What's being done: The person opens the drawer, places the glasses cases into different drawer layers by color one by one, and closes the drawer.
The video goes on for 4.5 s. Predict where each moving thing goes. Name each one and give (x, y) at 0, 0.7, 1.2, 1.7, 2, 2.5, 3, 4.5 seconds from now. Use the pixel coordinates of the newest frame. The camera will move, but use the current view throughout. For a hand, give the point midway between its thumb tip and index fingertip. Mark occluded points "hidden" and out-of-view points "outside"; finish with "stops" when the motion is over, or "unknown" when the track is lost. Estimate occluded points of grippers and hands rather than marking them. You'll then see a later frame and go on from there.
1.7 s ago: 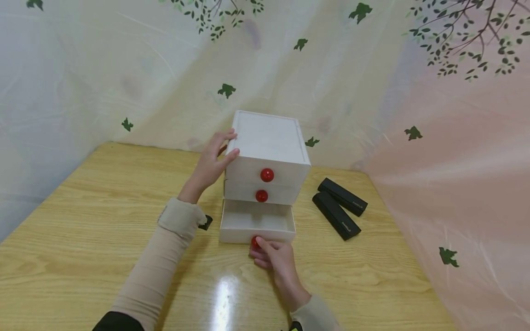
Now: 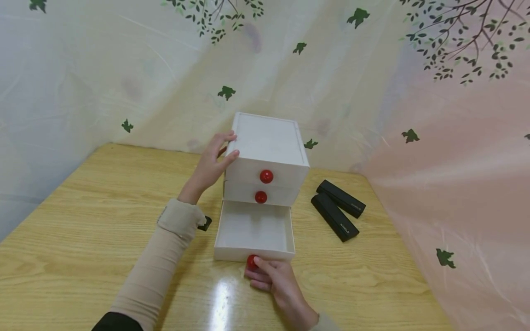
right hand: (253, 258) (254, 261) (263, 266) (283, 265) (292, 266) (307, 249) (323, 226) (333, 214)

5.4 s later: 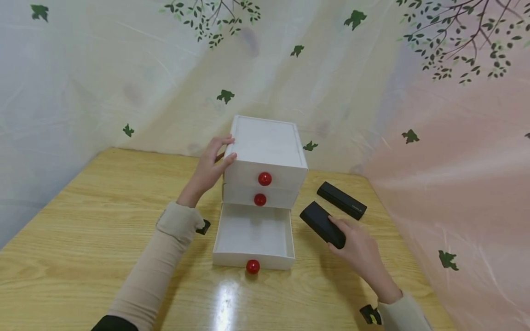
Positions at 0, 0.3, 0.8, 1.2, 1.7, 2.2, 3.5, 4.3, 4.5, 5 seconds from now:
black glasses case: (326, 228) (322, 234) (303, 238) (280, 234) (262, 228) (254, 224) (253, 219) (254, 215) stops
right hand: (330, 229) (325, 236) (308, 240) (284, 236) (265, 231) (256, 226) (256, 221) (259, 218) (261, 221) (270, 220)

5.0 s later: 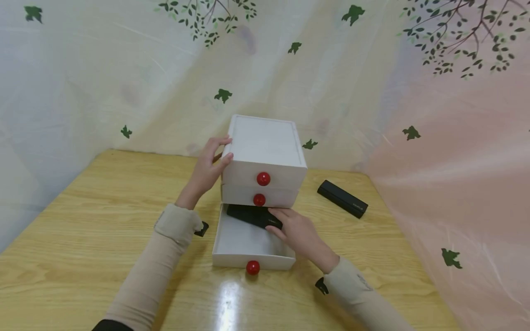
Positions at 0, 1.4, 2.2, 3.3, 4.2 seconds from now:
black glasses case: (343, 199) (343, 199) (340, 197) (339, 202) (339, 209)
right hand: (268, 220) (322, 207) (342, 201) (344, 206) (345, 215)

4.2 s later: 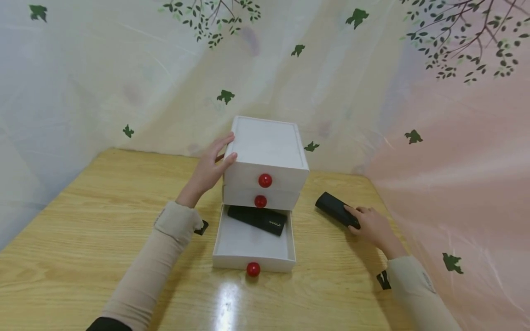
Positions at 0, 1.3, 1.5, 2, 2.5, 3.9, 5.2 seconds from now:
black glasses case: (340, 211) (318, 235) (311, 234) (283, 230) (261, 227) (247, 237) (247, 235)
right hand: (347, 218) (328, 240) (319, 240) (294, 235) (273, 234) (257, 243) (264, 242)

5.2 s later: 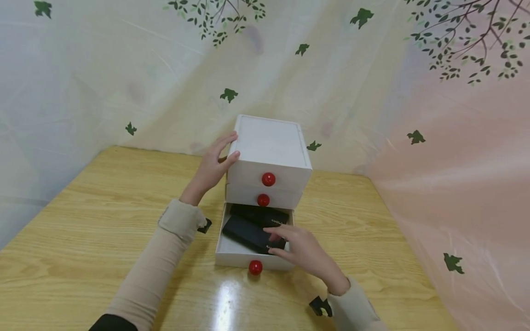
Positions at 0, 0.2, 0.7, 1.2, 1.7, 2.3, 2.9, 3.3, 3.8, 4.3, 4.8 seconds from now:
white drawer with red knob: (256, 248) (256, 248) (256, 248) (256, 248) (257, 248) (255, 246) (256, 233) (259, 226) (259, 221) (259, 217) (259, 214)
right hand: (267, 241) (268, 247) (264, 268) (261, 274) (258, 277) (254, 273) (256, 252) (259, 239) (259, 231) (259, 224) (259, 221)

